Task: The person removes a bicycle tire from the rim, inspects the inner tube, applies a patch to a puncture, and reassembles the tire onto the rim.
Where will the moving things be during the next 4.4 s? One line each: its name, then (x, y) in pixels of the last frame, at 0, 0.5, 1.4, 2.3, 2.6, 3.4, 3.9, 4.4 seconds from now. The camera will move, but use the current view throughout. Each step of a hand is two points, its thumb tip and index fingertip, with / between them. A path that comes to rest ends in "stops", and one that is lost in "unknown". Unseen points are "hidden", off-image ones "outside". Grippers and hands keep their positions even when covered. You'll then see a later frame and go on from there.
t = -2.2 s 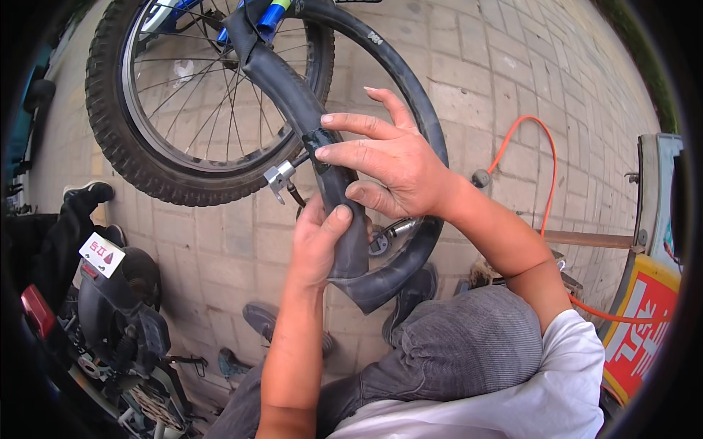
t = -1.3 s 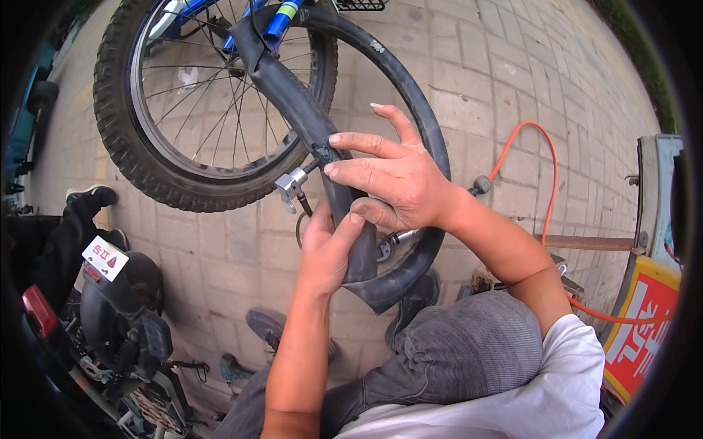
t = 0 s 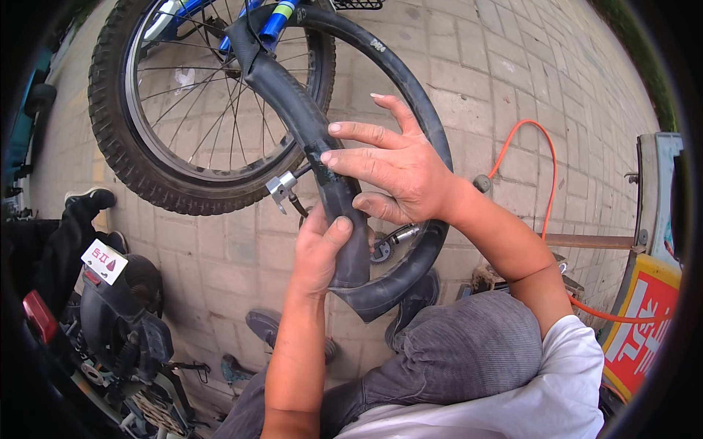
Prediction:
black bicycle inner tube: (323, 148) (326, 158) (324, 154) (324, 146) (320, 142) (326, 160) (325, 164) (324, 150)
left hand: (346, 218)/(354, 197) (347, 218)/(355, 201) (358, 208)/(352, 190) (358, 208)/(354, 192) (360, 209)/(354, 193) (342, 220)/(356, 199) (349, 218)/(359, 200) (356, 215)/(358, 194)
right hand: (344, 198)/(333, 160) (352, 205)/(334, 172) (350, 206)/(339, 173) (347, 188)/(335, 163) (338, 187)/(319, 160) (352, 183)/(331, 149) (346, 192)/(333, 163) (341, 205)/(330, 171)

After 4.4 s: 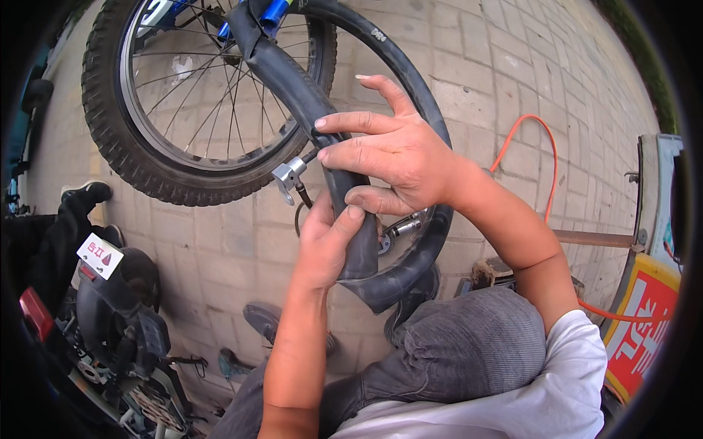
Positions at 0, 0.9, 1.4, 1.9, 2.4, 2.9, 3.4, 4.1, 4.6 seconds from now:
black bicycle inner tube: (328, 140) (330, 149) (319, 124) (329, 143) (330, 144) (331, 148) (323, 143) (304, 137) (282, 133)
left hand: (360, 208)/(362, 186) (362, 205)/(359, 185) (363, 205)/(361, 186) (352, 206)/(361, 188) (364, 206)/(360, 181) (358, 202)/(353, 174) (347, 200)/(348, 182) (343, 178)/(333, 184) (326, 190)/(334, 172)
right hand: (346, 196)/(335, 161) (359, 194)/(348, 167) (343, 177)/(330, 148) (369, 196)/(351, 161) (369, 200)/(352, 157) (366, 215)/(352, 183) (396, 245)/(386, 218) (407, 172)/(406, 185) (425, 156)/(375, 181)

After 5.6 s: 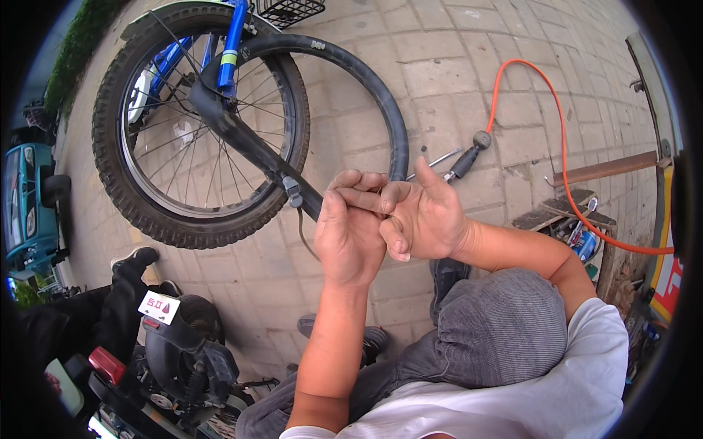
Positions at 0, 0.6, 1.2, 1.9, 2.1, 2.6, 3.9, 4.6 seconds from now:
left hand: (314, 187)/(351, 184) (303, 201)/(355, 174) (292, 204)/(358, 181) (296, 206)/(362, 170) (296, 206)/(361, 170) (303, 204)/(359, 169) (425, 138)/(418, 160) (407, 223)/(407, 223)
right hand: (419, 158)/(386, 209) (419, 160)/(393, 209) (412, 180)/(378, 210) (409, 198)/(378, 199) (407, 208)/(375, 199) (390, 199)/(367, 196) (551, 228)/(553, 225) (577, 237)/(577, 229)

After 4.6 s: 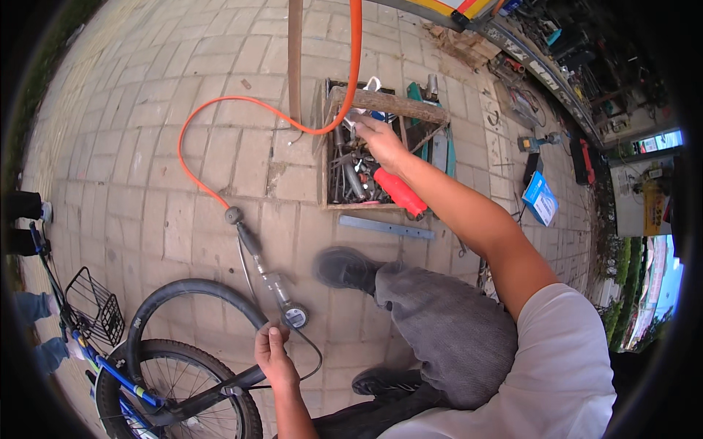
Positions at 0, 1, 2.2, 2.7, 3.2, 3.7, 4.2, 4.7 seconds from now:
strip of tire patches: (351, 119) (281, 338) (273, 300) (275, 309) (281, 320) (288, 327) (291, 331) (274, 312)
left hand: (270, 330)/(275, 324) (290, 338)/(292, 317) (287, 328)/(262, 319) (291, 329)/(268, 326) (269, 335)/(264, 327) (273, 331)/(277, 329) (257, 331)/(269, 327) (259, 329)/(263, 326)
right hand: (350, 126)/(346, 119) (259, 294)/(256, 295) (270, 332)/(256, 315) (281, 337)/(257, 312) (277, 339)/(266, 321) (286, 337)/(280, 326) (282, 344)/(274, 331) (285, 335)/(277, 326)

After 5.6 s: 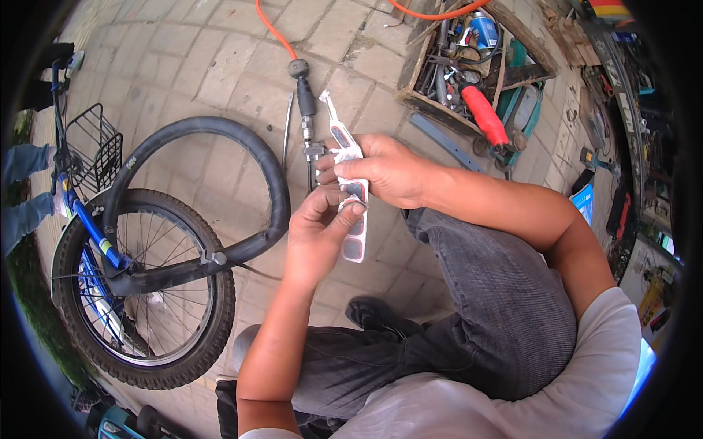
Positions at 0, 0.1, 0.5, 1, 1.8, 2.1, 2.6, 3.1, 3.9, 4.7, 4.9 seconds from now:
strip of tire patches: (350, 178) (355, 158) (362, 145) (354, 172) (410, 122) (446, 85) (457, 27) (453, 32) hidden hidden hidden
single foil-backed tire patch: (351, 207) (352, 206) (349, 216) (360, 222) (342, 216) (331, 209) (313, 208) (302, 215) (224, 351) (278, 402) (303, 409)
left hand: (357, 207)/(353, 204) (359, 207)/(355, 204) (357, 218)/(352, 215) (369, 229)/(362, 219) (350, 222)/(342, 213) (339, 216)/(334, 207) (322, 212)/(316, 213) (296, 216)/(296, 206) (228, 338)/(231, 335) (276, 405)/(276, 397) (294, 418)/(294, 411)
right hand: (337, 162)/(324, 150) (344, 149)/(325, 132) (353, 127)/(326, 115) (348, 124)/(340, 126) (379, 102)/(368, 98) (443, 77)/(442, 62) (437, 38)/(444, 37) (406, 91)/(403, 84) (221, 358)/(221, 350) (272, 403)/(277, 394) (289, 414)/(294, 405)

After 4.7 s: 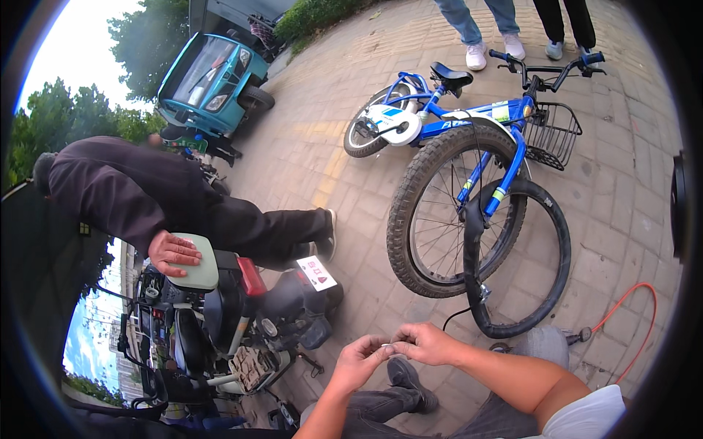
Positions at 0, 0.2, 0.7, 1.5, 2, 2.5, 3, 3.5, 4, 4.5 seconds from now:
single foil-backed tire patch: (388, 347) (380, 362) (410, 341) (385, 339) (385, 333) (391, 344) (390, 351) (382, 350) (374, 356) (343, 336)
left hand: (387, 347)/(387, 341) (373, 356)/(374, 352) (407, 339)/(414, 333) (381, 342)/(383, 335) (384, 333)/(388, 326) (393, 346)/(399, 341) (389, 354)/(394, 351) (371, 352)/(373, 351) (372, 360)/(371, 352) (335, 334)/(337, 327)
right hand: (391, 347)/(393, 345) (378, 354)/(379, 352) (412, 344)/(418, 343) (392, 342)/(398, 343) (385, 340)/(394, 338) (391, 349)/(402, 346) (386, 360)/(397, 358) (383, 355)/(393, 355) (376, 351)/(381, 361) (373, 385)/(381, 387)

